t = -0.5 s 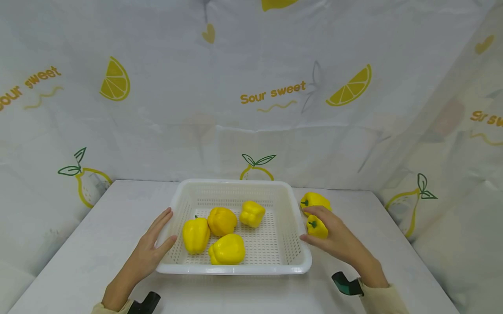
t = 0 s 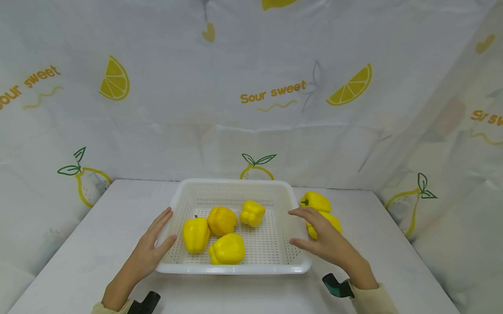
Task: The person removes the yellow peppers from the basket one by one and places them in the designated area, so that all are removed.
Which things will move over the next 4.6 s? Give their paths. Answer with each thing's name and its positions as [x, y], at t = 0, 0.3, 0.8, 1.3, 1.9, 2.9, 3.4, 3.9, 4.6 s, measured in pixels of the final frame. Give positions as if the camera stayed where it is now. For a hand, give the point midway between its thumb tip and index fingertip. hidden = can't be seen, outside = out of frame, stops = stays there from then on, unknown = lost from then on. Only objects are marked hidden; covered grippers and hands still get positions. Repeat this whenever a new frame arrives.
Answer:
right hand: [295, 229] [290, 231] [276, 239] [267, 244] [245, 249] [236, 251] [235, 248] [238, 249] [233, 248]

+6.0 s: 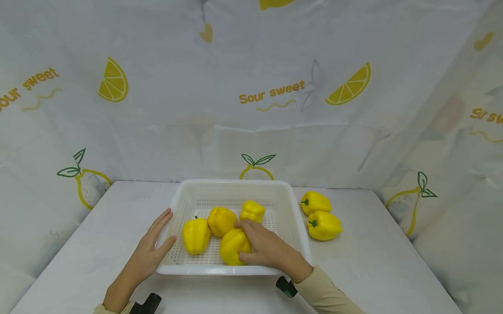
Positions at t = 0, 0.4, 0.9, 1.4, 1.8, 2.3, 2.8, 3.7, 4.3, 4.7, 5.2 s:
large yellow bell pepper: [235, 248] [238, 248] [240, 248] [242, 249] [245, 249] [247, 249] [248, 248] [246, 242] [255, 235] [264, 233] [276, 233]
right hand: [243, 241] [245, 244] [243, 246] [242, 248] [243, 248] [245, 250] [246, 251] [243, 241] [254, 235] [264, 234] [275, 233]

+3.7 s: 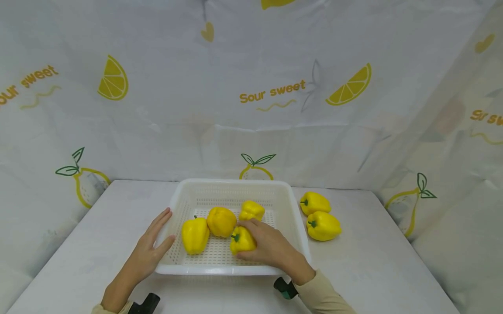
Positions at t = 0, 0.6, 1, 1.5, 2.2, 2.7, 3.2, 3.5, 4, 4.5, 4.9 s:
large yellow bell pepper: [245, 242] [255, 235] [264, 234] [275, 233] [295, 236] [309, 235] [319, 235] [323, 235] [326, 239] [329, 244] [331, 248]
right hand: [242, 241] [254, 235] [263, 234] [275, 233] [295, 235] [308, 233] [317, 233] [322, 235] [327, 239] [328, 244] [330, 249]

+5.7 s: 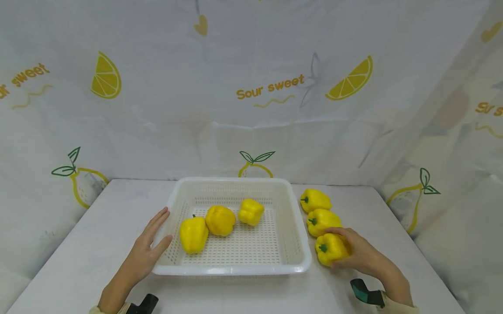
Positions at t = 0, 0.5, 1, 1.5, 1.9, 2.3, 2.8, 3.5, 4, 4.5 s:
right hand: [334, 251] [335, 250] [336, 247] [335, 240] [330, 238] [322, 235] [307, 234] [286, 218] [275, 209] [265, 202]

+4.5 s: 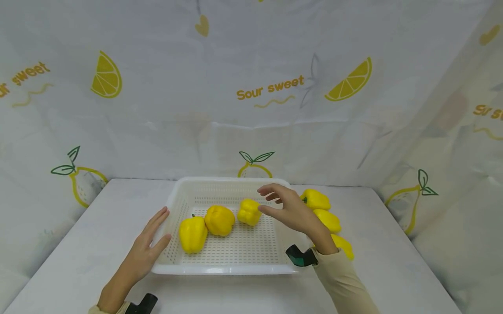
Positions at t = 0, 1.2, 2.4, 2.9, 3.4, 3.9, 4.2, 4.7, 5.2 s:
small yellow bell pepper: [250, 212] [251, 213] [258, 225] [263, 228] [264, 228] [260, 225] [256, 221] [253, 213] [260, 207]
right hand: [264, 202] [251, 211] [259, 227] [257, 228] [260, 230] [257, 227] [254, 222] [254, 216] [260, 209]

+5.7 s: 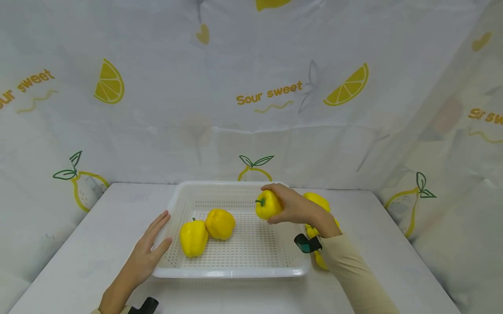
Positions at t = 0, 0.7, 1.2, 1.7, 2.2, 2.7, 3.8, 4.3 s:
small yellow bell pepper: [270, 205] [288, 197] [299, 197] [315, 195] [323, 197] [329, 197] [343, 200] [344, 203]
right hand: [271, 206] [290, 198] [301, 197] [318, 196] [326, 197] [332, 198] [348, 199] [351, 202]

